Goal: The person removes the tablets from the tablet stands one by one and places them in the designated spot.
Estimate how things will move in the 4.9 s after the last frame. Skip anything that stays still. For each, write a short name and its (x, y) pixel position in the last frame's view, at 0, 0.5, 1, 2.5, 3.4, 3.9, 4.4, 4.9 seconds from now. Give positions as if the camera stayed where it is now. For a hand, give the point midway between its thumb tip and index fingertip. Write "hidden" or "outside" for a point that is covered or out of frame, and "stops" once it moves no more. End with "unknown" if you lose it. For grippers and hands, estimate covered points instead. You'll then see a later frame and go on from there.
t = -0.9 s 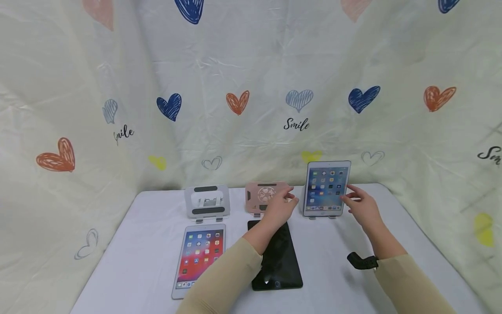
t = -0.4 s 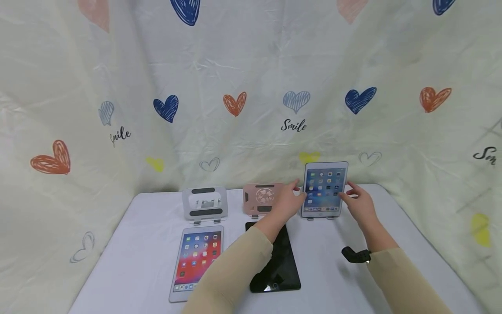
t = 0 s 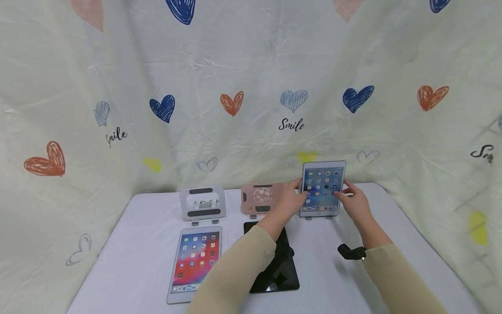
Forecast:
white tablet with blue screen: (322, 188) (323, 189) (324, 191) (325, 195) (324, 211) (329, 225) (332, 230) (334, 237)
left hand: (312, 184) (311, 185) (312, 186) (311, 187) (309, 201) (313, 212) (315, 221) (316, 230)
right hand: (348, 185) (349, 184) (354, 186) (356, 189) (354, 200) (356, 213) (358, 218) (360, 224)

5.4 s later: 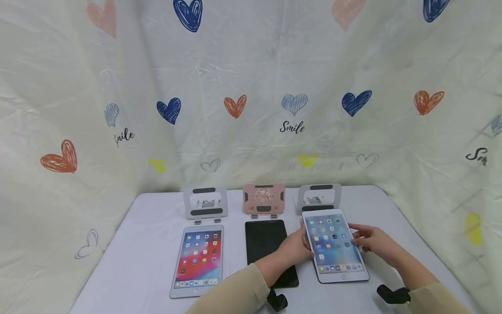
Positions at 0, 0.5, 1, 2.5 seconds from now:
left hand: (318, 239) (327, 246) (325, 249) (323, 251)

